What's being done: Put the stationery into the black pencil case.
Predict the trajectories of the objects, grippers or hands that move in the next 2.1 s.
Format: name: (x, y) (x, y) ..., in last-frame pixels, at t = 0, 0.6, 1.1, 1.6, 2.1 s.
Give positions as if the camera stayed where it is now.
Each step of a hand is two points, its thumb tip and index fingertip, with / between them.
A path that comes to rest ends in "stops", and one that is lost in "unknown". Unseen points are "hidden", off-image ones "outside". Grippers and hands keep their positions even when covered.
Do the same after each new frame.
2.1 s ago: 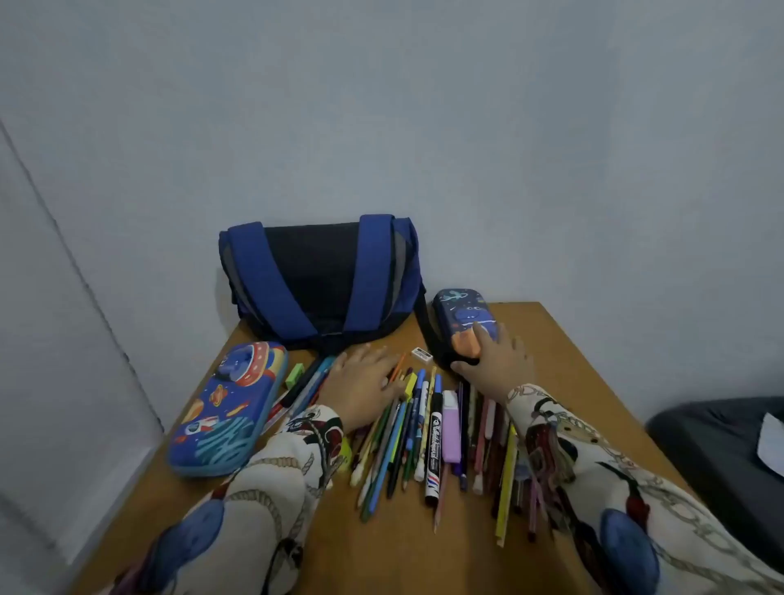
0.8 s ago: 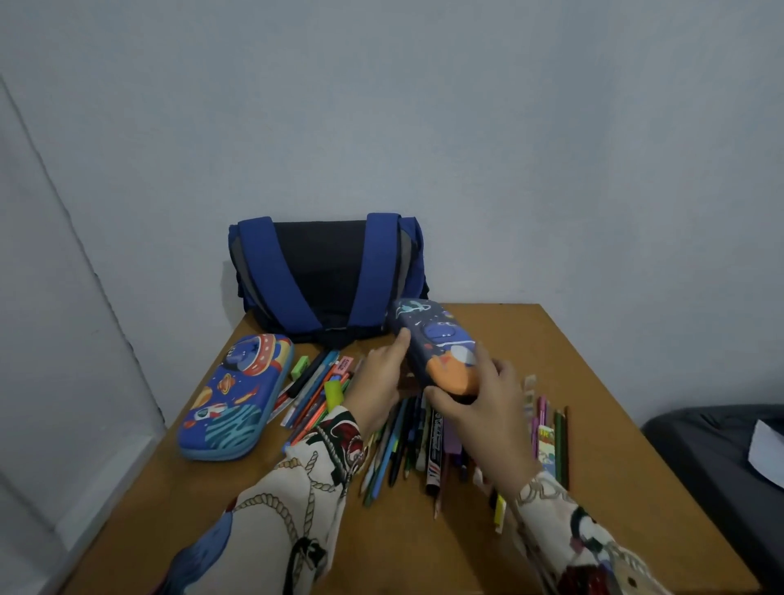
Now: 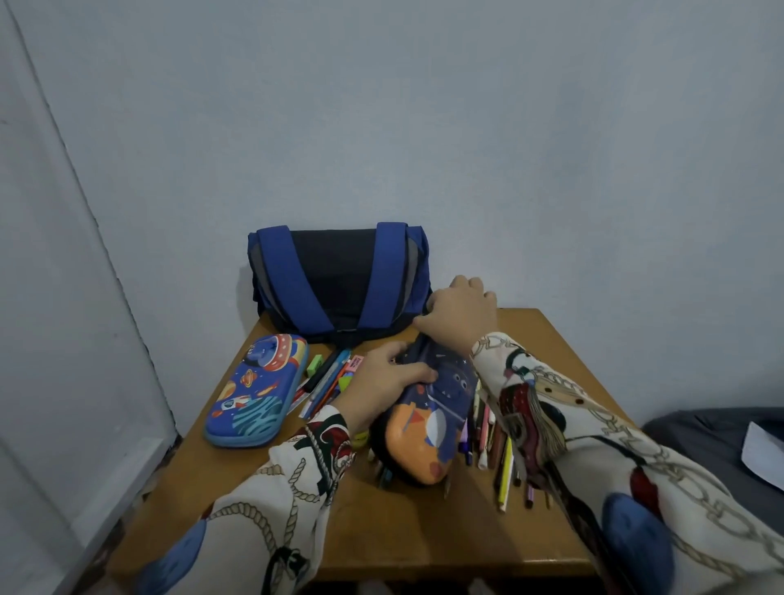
black pencil case with dinosaur lid: (431, 407) (404, 380) (376, 322) (358, 314) (369, 321)
left hand: (433, 375)/(430, 356) (395, 362)/(399, 329) (356, 313)/(358, 314) (337, 304)/(327, 311) (345, 312)/(348, 320)
right hand: (420, 314)/(434, 314) (470, 309)/(476, 324) (431, 368)/(437, 379) (381, 392)/(390, 405) (370, 392)/(374, 414)

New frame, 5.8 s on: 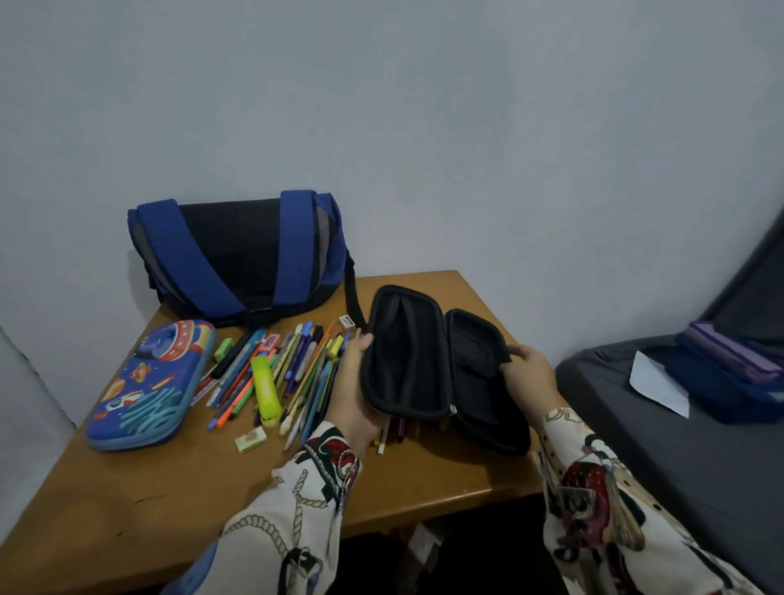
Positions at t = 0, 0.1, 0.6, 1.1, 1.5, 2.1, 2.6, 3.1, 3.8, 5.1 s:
black pencil case with dinosaur lid: (446, 368) (459, 376) (464, 389) (471, 385) (479, 380) (482, 381) (481, 381) (480, 381) (469, 392) (481, 387)
bunch of colored pencils with ruler: (420, 384) (420, 384) (420, 384) (420, 384) (415, 367) (417, 358) (417, 352) (419, 347) (333, 335) (329, 360)
black and white marker: hidden hidden (348, 389) (348, 389) (348, 389) (348, 389) (348, 389) (348, 389) (346, 412) hidden
left hand: (373, 335)/(396, 341) (389, 349)/(407, 350) (406, 349)/(413, 348) (413, 356)/(426, 340) (440, 380)/(419, 346) (433, 386)/(413, 356) (426, 389)/(412, 355) (407, 372)/(410, 334) (330, 351)/(329, 336) (418, 369)/(406, 365)
right hand: (504, 370)/(502, 347) (525, 377)/(521, 351) (431, 344)/(440, 366) (448, 332)/(446, 348) (477, 335)/(470, 351) (488, 338)/(478, 351) (486, 338)/(471, 351) (485, 339)/(473, 351) (406, 346)/(409, 371) (466, 335)/(454, 349)

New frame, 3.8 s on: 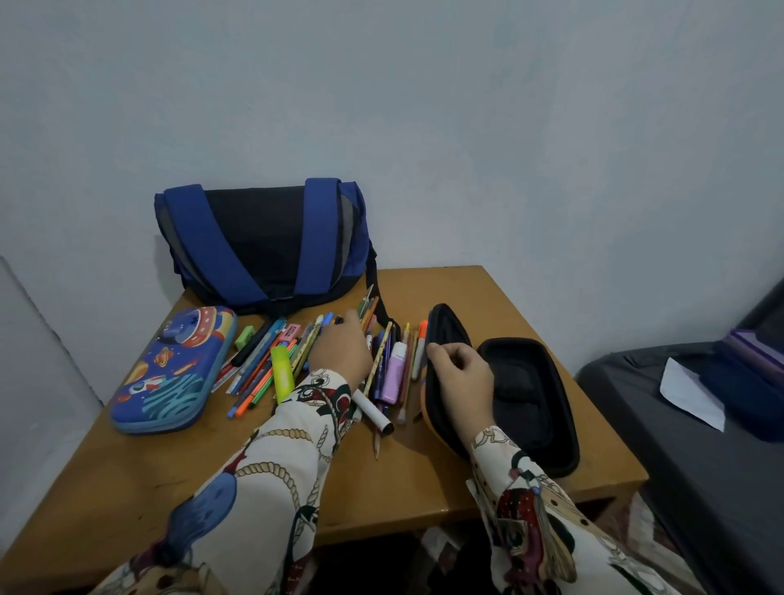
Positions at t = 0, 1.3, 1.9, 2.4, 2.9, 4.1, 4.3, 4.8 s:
black pencil case with dinosaur lid: (496, 395) (510, 391) (495, 397) (509, 404) (517, 409) (508, 409) (506, 411) (491, 416)
pink highlighter with white cap: (394, 372) hidden hidden hidden hidden (419, 354) (427, 337) (509, 328)
dark gold patterned pencil: hidden (445, 396) (431, 369) (418, 344) (458, 374) (494, 406) stops
bunch of colored pencils with ruler: (356, 329) (350, 354) stops
left hand: (352, 345)/(351, 328) (442, 367)/(429, 362) (414, 356)/(412, 358) (416, 361)/(407, 374) (458, 382)/(450, 387) (420, 362)/(405, 373) (424, 341)/(405, 361) (505, 339)/(497, 325)
right hand: (431, 343)/(433, 369) (496, 335)/(481, 349) (452, 355)/(448, 349) (484, 374)/(483, 354) (494, 370)/(494, 356) (561, 379)/(549, 364) (575, 394)/(565, 382) (549, 376)/(547, 371)

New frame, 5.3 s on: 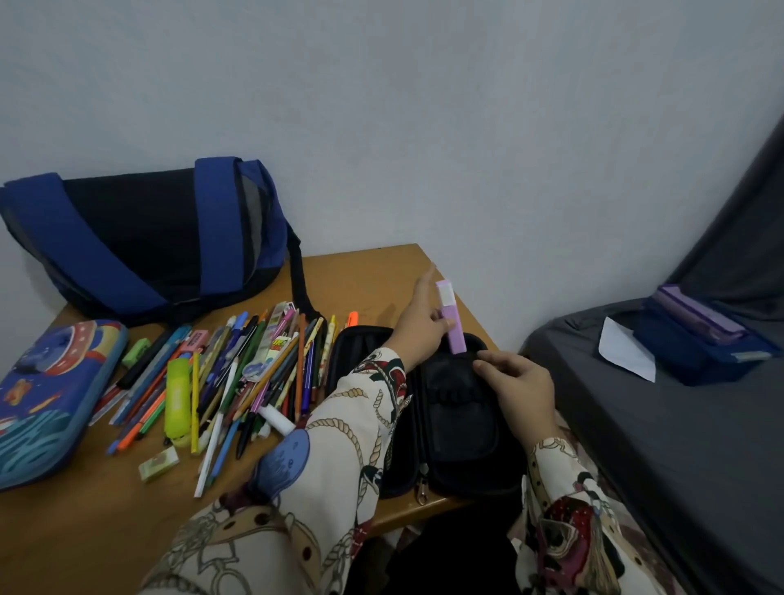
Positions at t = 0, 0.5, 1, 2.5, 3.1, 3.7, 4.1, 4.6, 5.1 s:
pink highlighter with white cap: (451, 317) (466, 340) (470, 342) (469, 358) stops
white pen with orange cap: (353, 320) (353, 320) (353, 320) hidden (354, 317) (351, 295) (350, 280) (435, 306) (447, 334)
left hand: (446, 321)/(435, 270) (471, 340)/(464, 326) (468, 335)/(471, 330) (371, 322)/(384, 300) (336, 317)/(337, 327) (349, 313)/(348, 318) (341, 248)/(334, 254) (427, 269)/(423, 260) (445, 322)/(443, 311)

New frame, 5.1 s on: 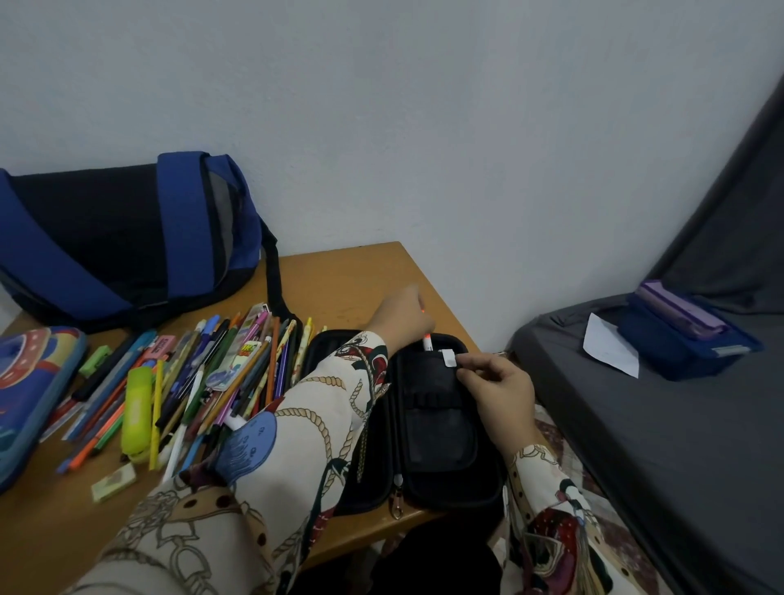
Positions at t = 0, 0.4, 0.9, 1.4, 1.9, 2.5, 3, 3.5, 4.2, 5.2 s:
white pen with orange cap: (426, 336) (429, 346) (428, 360) stops
cream and yellow patterned pencil: hidden hidden hidden hidden hidden (294, 327) (294, 326) (284, 321) (363, 443) (371, 440)
coral red pencil: hidden hidden hidden hidden hidden hidden (249, 393) (249, 393) (249, 393) (272, 358)
left hand: (425, 323)/(422, 311) (421, 329)/(429, 336) (404, 320)/(415, 309) (313, 312)/(315, 331) (300, 329)/(312, 341) (288, 346)/(296, 355) (293, 334)/(284, 347) (299, 306)/(285, 311) (347, 386)/(346, 386) (281, 369)/(275, 380)
right hand: (461, 371)/(456, 358) (461, 370)/(455, 360) (462, 372)/(456, 360) (462, 372)/(454, 362) (462, 372)/(454, 362) (463, 374)/(454, 362) (358, 376)/(369, 384) (364, 392)/(372, 405) (361, 383)/(368, 405) (366, 388)/(372, 410)

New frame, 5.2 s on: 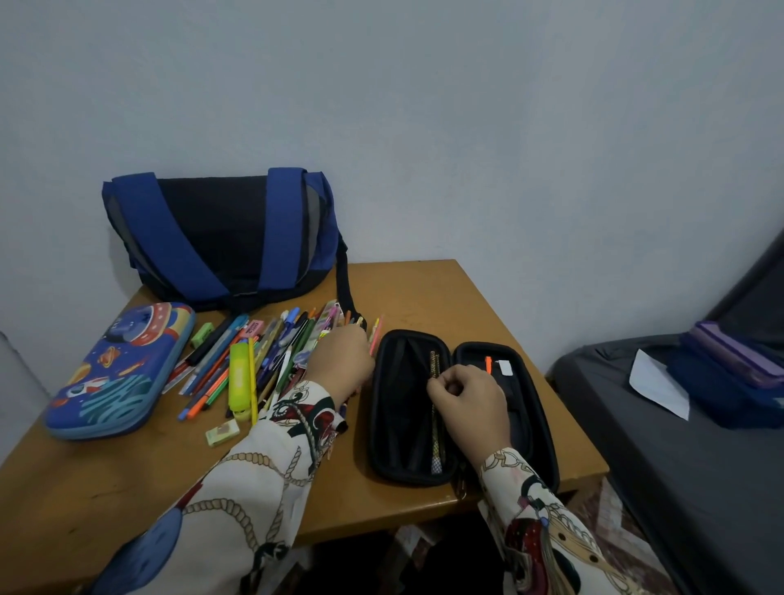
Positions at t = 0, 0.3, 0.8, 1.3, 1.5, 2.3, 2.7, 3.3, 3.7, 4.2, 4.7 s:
coral red pencil: (372, 340) (400, 374) (417, 391) (422, 392) (409, 400) (409, 400) (409, 400) (409, 400) (409, 400) (424, 383) (427, 392)
orange-brown pencil: (340, 351) (340, 351) (340, 351) (340, 351) (340, 351) (340, 351) (351, 341) (365, 348) (388, 357) (420, 382) (413, 406)
left hand: (358, 358)/(356, 365) (397, 377)/(388, 388) (410, 391)/(404, 410) (413, 395)/(415, 407) (383, 366)/(386, 375) (342, 366)/(349, 370) (350, 368)/(354, 376) (344, 364)/(350, 367) (385, 352)/(378, 375) (409, 392)/(407, 412) (360, 364)/(358, 373)

